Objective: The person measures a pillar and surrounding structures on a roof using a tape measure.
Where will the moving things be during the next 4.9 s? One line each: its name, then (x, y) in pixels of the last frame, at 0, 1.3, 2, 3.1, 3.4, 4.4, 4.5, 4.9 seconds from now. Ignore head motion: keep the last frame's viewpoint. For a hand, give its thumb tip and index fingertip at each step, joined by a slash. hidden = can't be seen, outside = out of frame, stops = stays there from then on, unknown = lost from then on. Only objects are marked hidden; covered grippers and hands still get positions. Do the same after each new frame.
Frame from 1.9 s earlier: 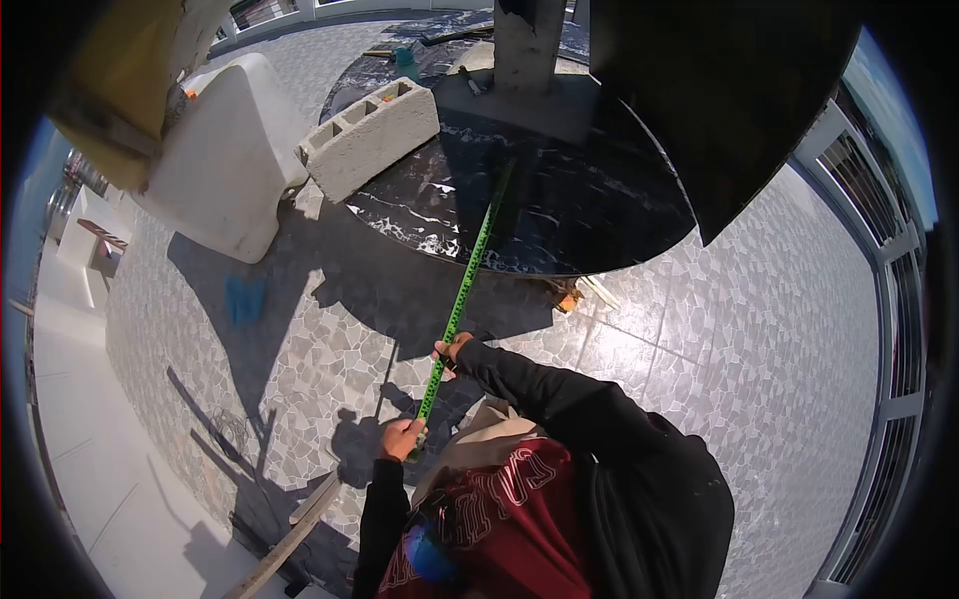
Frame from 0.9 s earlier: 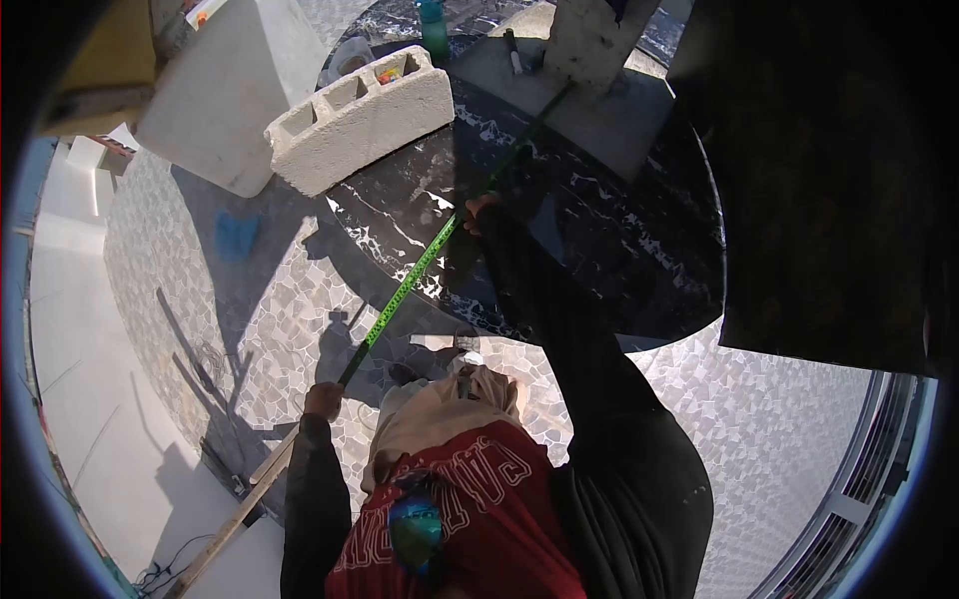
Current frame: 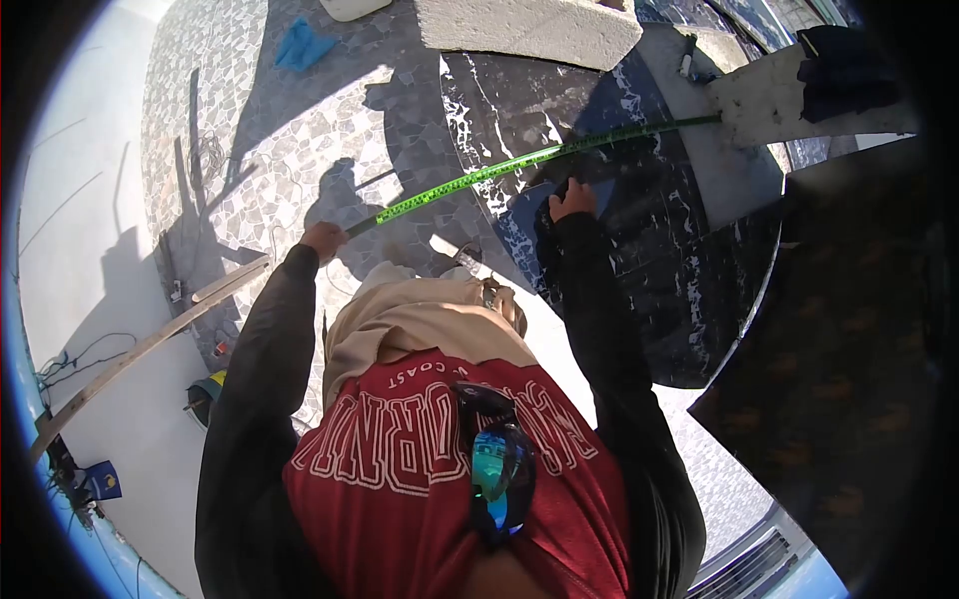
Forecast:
green tape measure: (325, 240) (280, 183) (237, 160) (230, 177) (249, 209) (442, 394) (490, 440) (599, 517)
left hand: (346, 236)/(341, 244) (297, 181)/(295, 189) (250, 143)/(252, 155) (245, 163)/(243, 175) (261, 191)/(264, 202) (467, 404)/(458, 403) (510, 451)/(500, 447) (609, 525)/(601, 522)
right hand: (555, 196)/(571, 181) (376, 130)/(382, 145) (667, 72)/(670, 78) (684, 68)/(691, 82) (701, 92)/(691, 98) (518, 491)/(516, 483) (526, 528)/(525, 520) (597, 556)/(601, 551)

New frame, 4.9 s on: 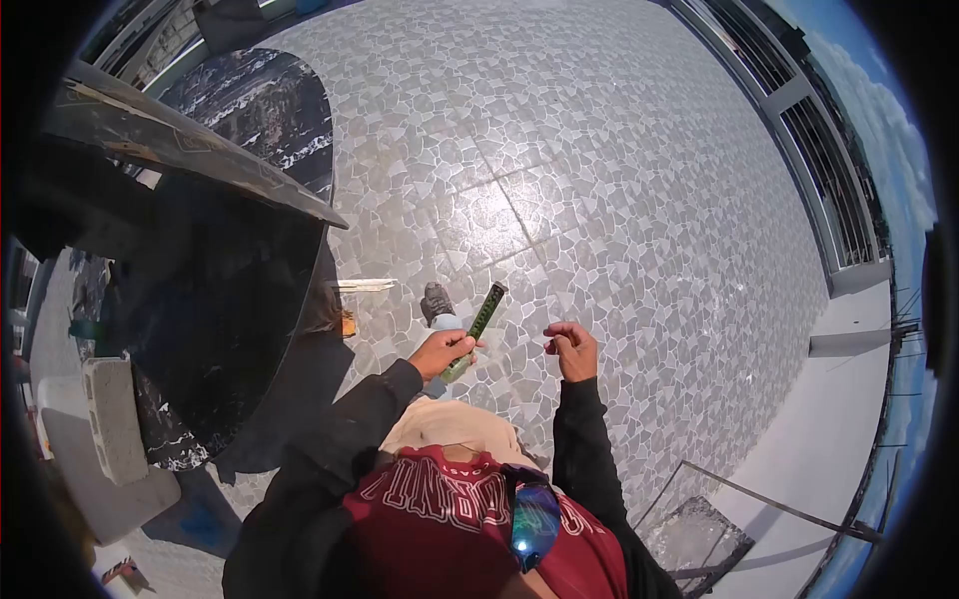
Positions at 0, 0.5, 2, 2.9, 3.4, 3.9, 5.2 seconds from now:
green tape measure: (454, 362) (450, 86) (247, 17) (180, 47) (178, 57) (170, 63) (171, 78)
short orange pencil: hidden hidden hidden (164, 57) (160, 72) (156, 89) (156, 121)
left hand: (473, 341)/(480, 347) (457, 64)/(466, 72) (236, 21)/(239, 20) (172, 54)/(172, 53) (175, 65)/(176, 67) (167, 69)/(167, 70) (170, 85)/(170, 88)
right hand: (562, 335)/(553, 329) (588, 264)/(587, 270) outside (165, 56)/(167, 58) (150, 87)/(151, 91) (161, 84)/(160, 88) (161, 115)/(160, 119)

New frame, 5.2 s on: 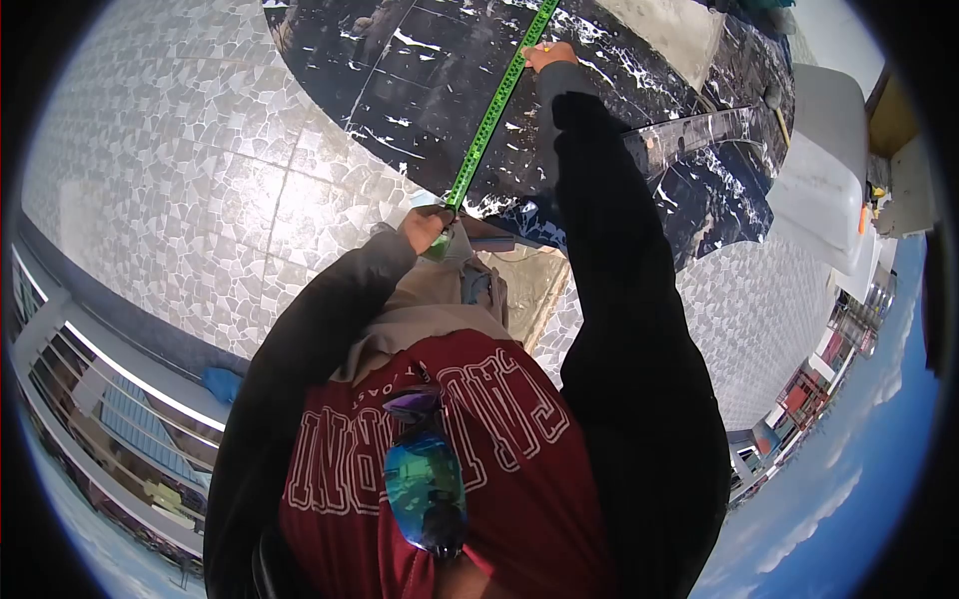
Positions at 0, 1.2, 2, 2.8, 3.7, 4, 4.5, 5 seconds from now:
green tape measure: (436, 237) (487, 256) (486, 256) (486, 259) (491, 255) (491, 255) (495, 251) (496, 249)
short orange pencil: (542, 48) hidden hidden hidden (637, 78) (674, 13) outside outside
left hand: (450, 214)/(454, 219) (506, 238)/(507, 242) (501, 237)/(505, 239) (502, 238)/(506, 239) (505, 237)/(502, 244) stops
right hand: (523, 50)/(531, 58) (551, 131)/(560, 136) (560, 137)/(570, 139) (562, 134)/(570, 133) (628, 67)/(619, 68) (664, 2)/(664, 7) outside outside

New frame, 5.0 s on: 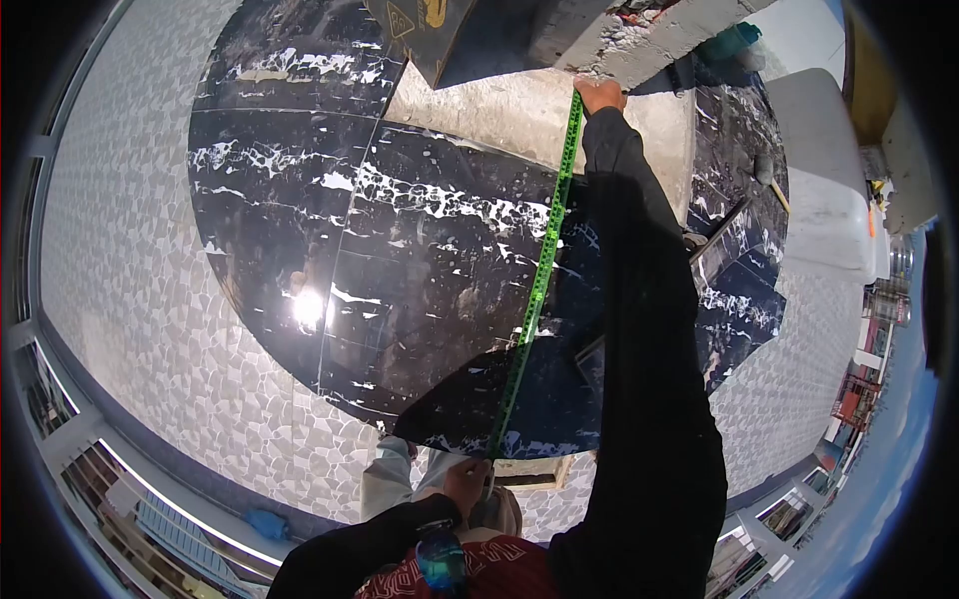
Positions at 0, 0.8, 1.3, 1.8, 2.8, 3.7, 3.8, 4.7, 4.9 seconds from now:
green tape measure: (482, 479) (481, 481) (466, 493) (421, 515) (422, 510) (424, 512) (425, 511) (380, 504) (359, 510)
short orange pencil: (589, 82) (583, 81) (612, 104) (597, 85) (594, 81) (598, 87) (598, 87) hidden hidden
left hand: (487, 462)/(487, 465) (487, 462)/(486, 465) (473, 475)/(475, 473) (430, 496)/(429, 500) (433, 498)/(433, 501) (435, 497)/(435, 502) (433, 498)/(432, 501) (385, 498)/(393, 497) (364, 501)/(368, 503)
right hand: (573, 79)/(596, 90) (569, 78)/(579, 88) (610, 76)/(597, 86) (593, 78)/(591, 80) (591, 72)/(594, 76) (587, 82)/(589, 83) (596, 83)/(596, 83) (614, 273)/(595, 254) (474, 516)/(461, 504)

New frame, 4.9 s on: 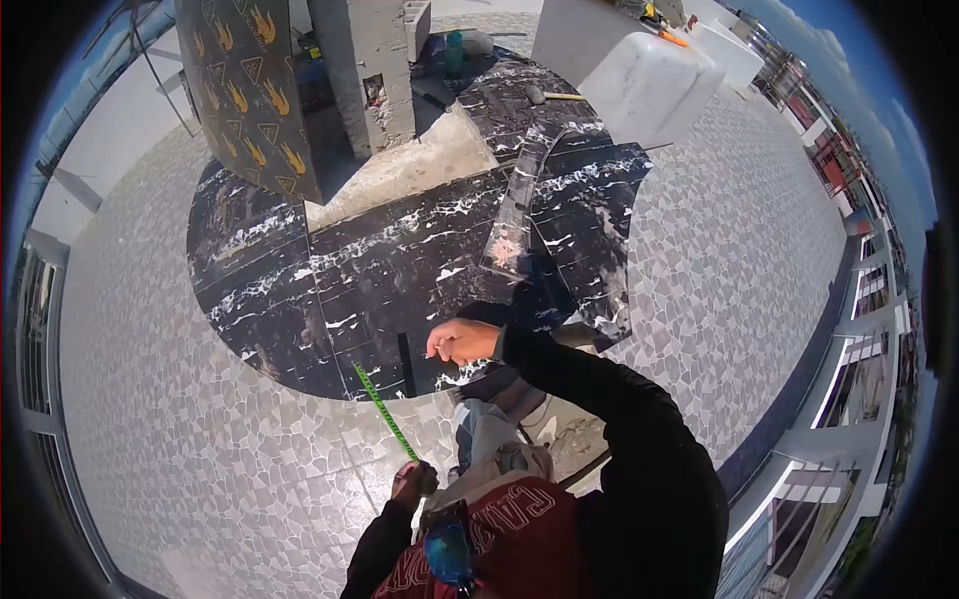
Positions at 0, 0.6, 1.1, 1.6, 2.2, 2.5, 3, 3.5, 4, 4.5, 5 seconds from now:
green tape measure: (424, 479) (386, 542) (569, 481) (723, 419) (751, 285) (735, 234) (695, 138) (651, 101) (615, 82) (596, 67) (605, 66)
rubber mallet with wooden handle: (548, 96) (548, 96) (548, 96) (548, 96) (548, 96) (548, 96) (548, 96) (557, 91) (519, 72) (518, 51) (517, 29)
left hand: (422, 466)/(428, 469) (403, 528)/(403, 531) (581, 474)/(577, 477) (726, 406)/(728, 410) (751, 272)/(752, 275) (730, 221)/(731, 222) (685, 131)/(686, 130) (642, 98)/(640, 97) (613, 87)/(610, 87) (596, 73)/(593, 74) (609, 72)/(606, 73)
right hand: (446, 350)/(439, 355) (605, 557)/(607, 560) (683, 545)/(681, 544) (716, 499)/(713, 498) (789, 387)/(786, 386) (773, 297)/(769, 298) (665, 106)/(663, 109) (591, 89)/(584, 87) (534, 74)/(529, 73) (492, 55)/(489, 57) (444, 101)/(437, 106)

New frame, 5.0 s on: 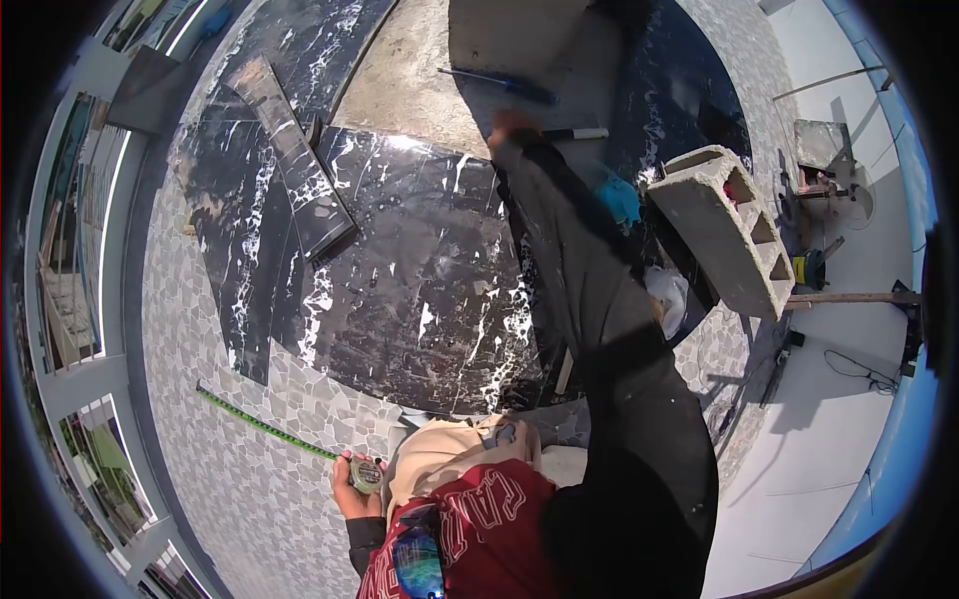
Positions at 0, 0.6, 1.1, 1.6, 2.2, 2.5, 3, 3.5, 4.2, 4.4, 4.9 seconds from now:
green tape measure: (364, 475) (358, 471) (358, 470) (364, 483) (363, 485) (363, 490) (366, 478) (368, 455) (390, 455) (400, 445) (403, 431)
blue-handled screwdriver: (505, 82) (496, 90) (540, 107) (592, 96) (592, 96) (592, 96) (592, 96) (592, 96) (592, 96) hidden hidden
black and white marker: (566, 135) (566, 135) (566, 135) (569, 121) (586, 118) (589, 97) (570, 95) stops
left hand: (339, 459)/(346, 456) (333, 456)/(340, 453) (333, 457)/(339, 454) (339, 471)/(345, 468) (338, 473)/(345, 469) (339, 478)/(345, 474) (342, 465)/(348, 463) (361, 430)/(371, 429) (397, 436)/(402, 440) (405, 423)/(411, 428) (408, 409)/(413, 415)
right hand: (494, 135)/(496, 125) (528, 94)/(535, 90) (521, 101)/(535, 108) (537, 105)/(550, 111) (566, 112)/(583, 120) (564, 102)/(575, 104) (573, 110)/(580, 116) (350, 411)/(364, 409) (445, 221)/(453, 230) (439, 239)/(448, 249) (439, 235)/(451, 245)

